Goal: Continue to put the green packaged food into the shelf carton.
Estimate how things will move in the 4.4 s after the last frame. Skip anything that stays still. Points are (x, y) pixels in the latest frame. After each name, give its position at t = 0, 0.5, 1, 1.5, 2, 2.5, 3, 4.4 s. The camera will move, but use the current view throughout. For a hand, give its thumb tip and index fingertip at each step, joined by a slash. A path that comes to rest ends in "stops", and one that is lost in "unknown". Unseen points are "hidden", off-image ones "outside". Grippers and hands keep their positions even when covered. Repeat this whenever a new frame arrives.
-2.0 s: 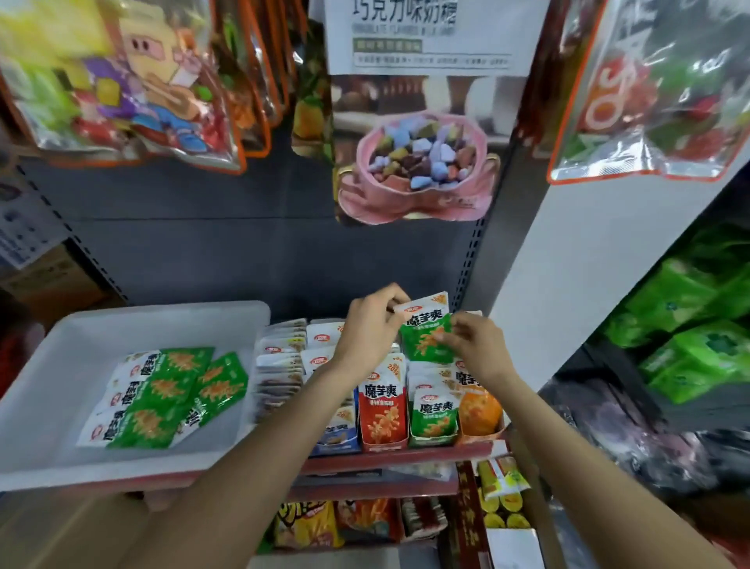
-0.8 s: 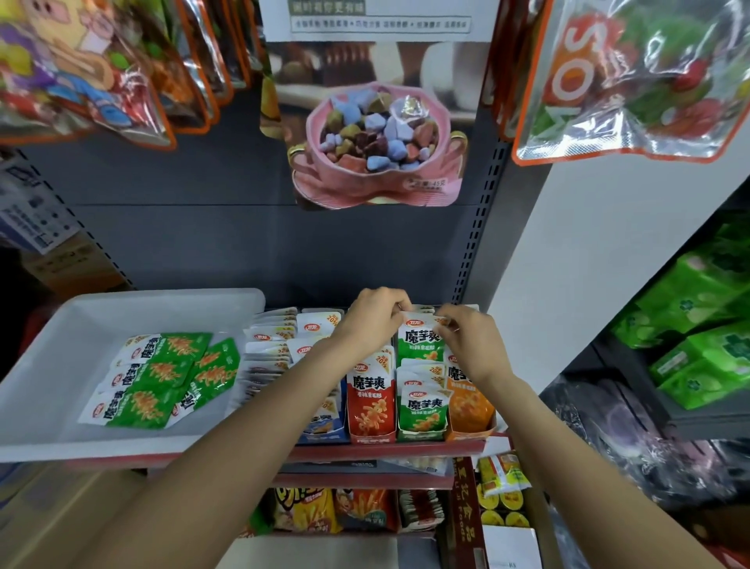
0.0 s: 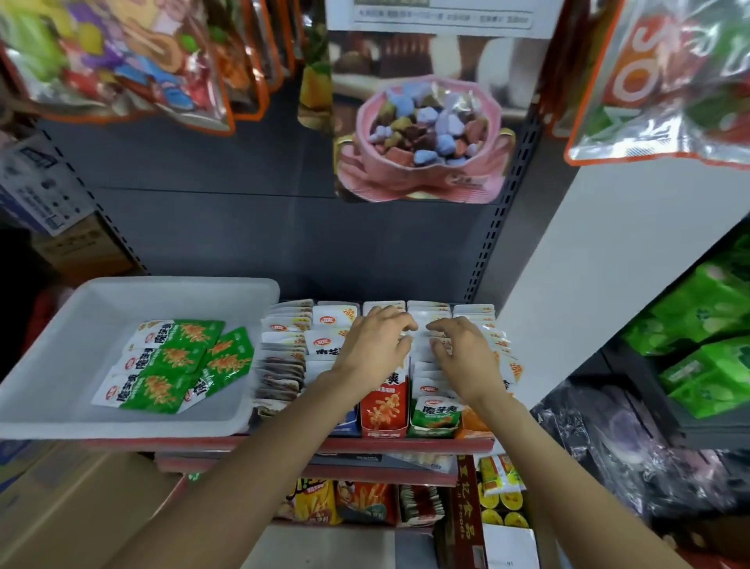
green and white snack packet: (143, 392) (143, 392) (143, 392) (141, 386) (126, 336) (339, 285) (446, 303) (432, 341)
left hand: (409, 327)/(417, 315) (189, 345)/(198, 337) (121, 382)/(111, 394) (97, 361)/(106, 354) (109, 301)/(124, 296) (325, 287)/(321, 268) (422, 285)/(422, 286) (415, 327)/(420, 326)
right hand: (438, 337)/(428, 323) (234, 336)/(221, 328) (176, 386)/(180, 346) (181, 388)/(189, 356) (153, 330)/(148, 328) (351, 279)/(355, 291) (462, 302)/(460, 305) (449, 334)/(436, 331)

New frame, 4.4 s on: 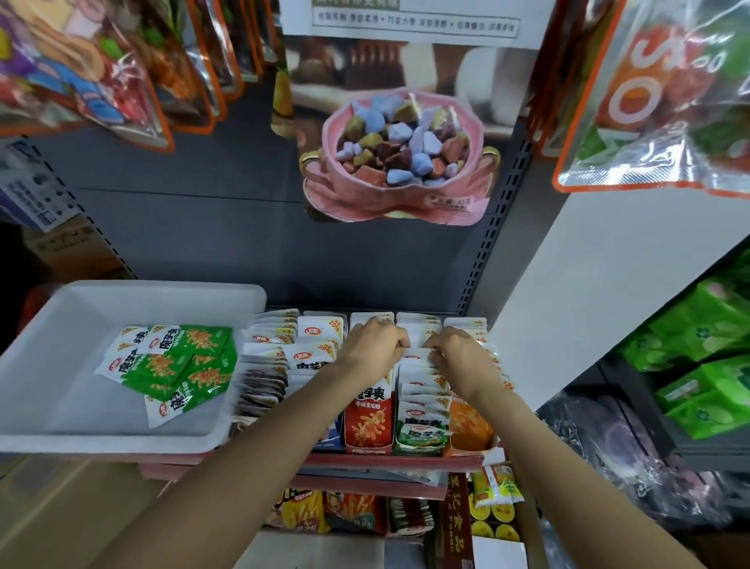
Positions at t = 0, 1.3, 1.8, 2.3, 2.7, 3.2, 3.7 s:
green and white snack packet: (187, 340) (187, 340) (178, 366) (174, 356) (250, 332) (388, 309) (454, 303)
left hand: (401, 340)/(407, 339) (113, 392)/(126, 357) (130, 369)/(136, 368) (113, 338)/(95, 345) (201, 295)/(189, 295) (361, 282)/(361, 282) (395, 348)/(409, 335)
right hand: (437, 349)/(424, 344) (159, 380)/(182, 327) (168, 367)/(165, 360) (146, 353)/(164, 318) (238, 323)/(240, 314) (398, 294)/(411, 299) (486, 286)/(494, 303)

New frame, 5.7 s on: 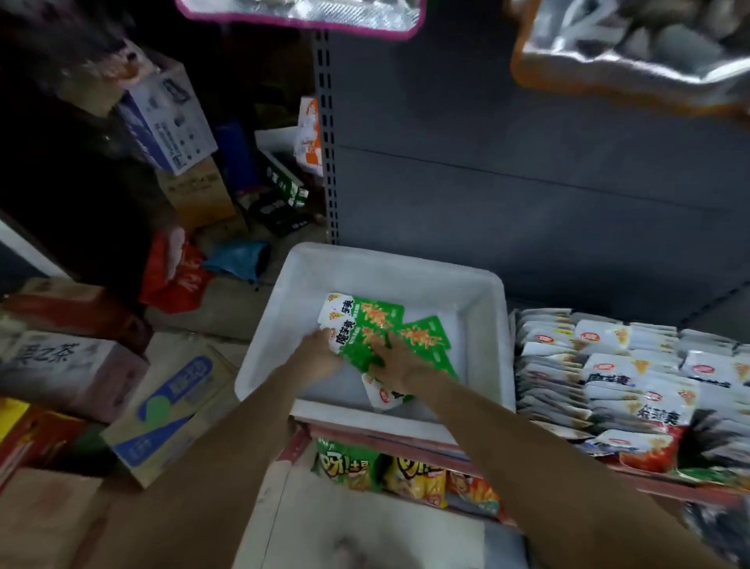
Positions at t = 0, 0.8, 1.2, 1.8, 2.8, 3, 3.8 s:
green and white snack packet: (357, 345) (372, 355) (361, 339) (624, 326) outside (725, 366) hidden
left hand: (337, 358)/(328, 330) (338, 338)/(326, 340) (338, 310)/(336, 317) (604, 288)/(601, 273) (681, 393)/(685, 341) (681, 393)/(682, 340) (550, 346)/(547, 331)
right hand: (371, 366)/(370, 333) (414, 383)/(387, 354) (415, 381)/(410, 361) (637, 321)/(640, 309) outside outside/(743, 344) (603, 355)/(577, 341)

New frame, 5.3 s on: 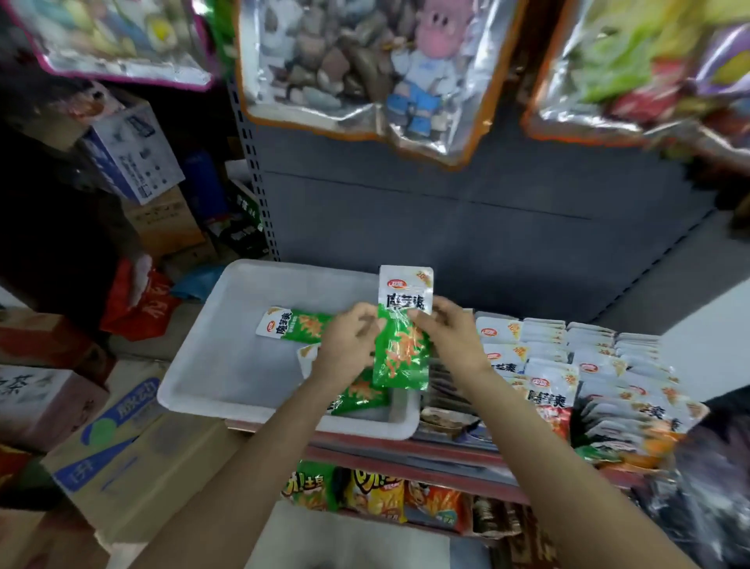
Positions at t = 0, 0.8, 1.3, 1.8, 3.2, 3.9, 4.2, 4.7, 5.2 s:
green and white snack packet: (403, 327) (647, 309) (589, 333) (582, 343) hidden hidden hidden hidden hidden
green and white snack packet: (355, 398) (355, 398) (355, 398) (355, 398) (355, 398) (336, 389) (331, 346) (524, 304) (673, 316)
left hand: (382, 318)/(384, 320) (579, 373)/(576, 328) (586, 370)/(598, 351) (581, 372)/(591, 348) (310, 380)/(300, 378) (312, 378)/(301, 378) (322, 331)/(319, 334) (502, 278)/(494, 260) (591, 355)/(585, 320)
right hand: (408, 313)/(407, 307) (692, 316)/(686, 306) (622, 349)/(618, 337) (632, 342)/(615, 339) (344, 388)/(348, 381) (345, 386)/(350, 388) (349, 344)/(352, 312) (530, 290)/(533, 288) (679, 311)/(694, 306)

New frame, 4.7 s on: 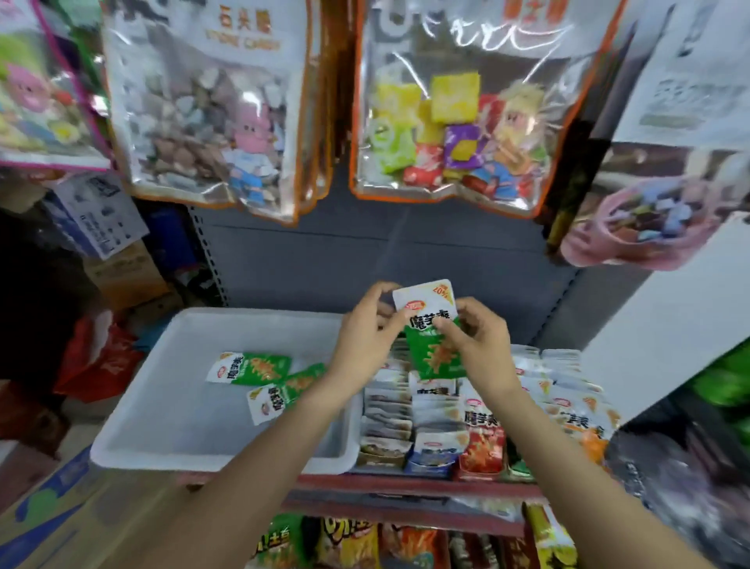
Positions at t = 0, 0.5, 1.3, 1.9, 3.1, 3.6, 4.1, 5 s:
green and white snack packet: (430, 330) (566, 330) (531, 364) (534, 363) (534, 363) (534, 363) hidden hidden
green and white snack packet: (285, 393) (285, 393) (285, 393) (285, 393) (272, 381) (346, 347) (550, 328) (536, 362)
left hand: (412, 308)/(404, 293) (512, 373)/(507, 341) (512, 370)/(505, 344) (390, 346)/(398, 331) (237, 375)/(239, 375) (325, 318)/(317, 301) (504, 408)/(484, 336) (486, 398)/(482, 344)
right hand: (437, 317)/(437, 315) (575, 325)/(584, 320) (545, 354)/(537, 352) (432, 351)/(419, 334) (286, 380)/(293, 361) (351, 337)/(346, 335) (563, 325)/(566, 305) (552, 342)/(539, 337)

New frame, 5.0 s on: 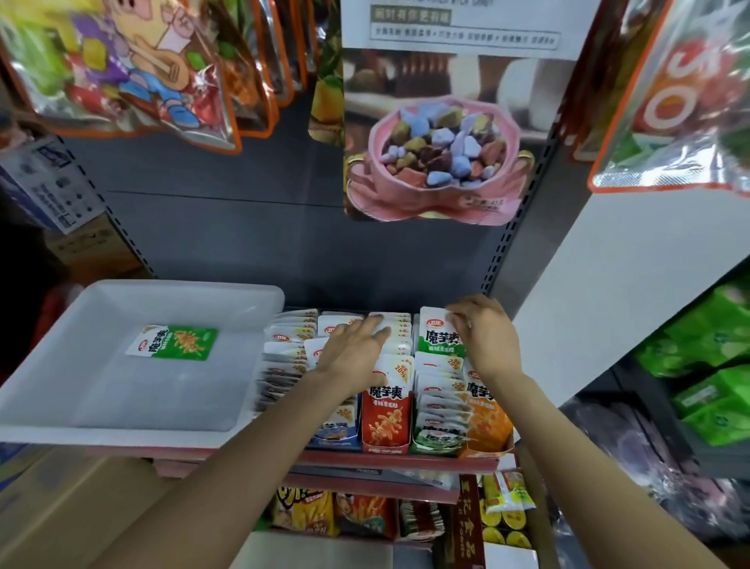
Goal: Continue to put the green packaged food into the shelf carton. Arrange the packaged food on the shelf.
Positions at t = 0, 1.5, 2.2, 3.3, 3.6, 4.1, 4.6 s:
green and white snack packet: (442, 333) (397, 338) (397, 338) hidden hidden hidden hidden
green and white snack packet: (172, 343) (172, 343) (174, 330) (443, 321) (451, 325) (441, 336) (432, 340)
left hand: (388, 371)/(391, 315) (134, 360)/(133, 354) (140, 325)/(141, 329) (429, 309)/(419, 311) (436, 315)/(431, 317) (433, 319)/(437, 317) (411, 333)/(418, 318)
right hand: (457, 311)/(448, 307) (170, 368)/(190, 340) (167, 355)/(180, 322) (449, 328)/(445, 304) (465, 325)/(467, 310) (460, 331)/(456, 319) (449, 344)/(444, 319)

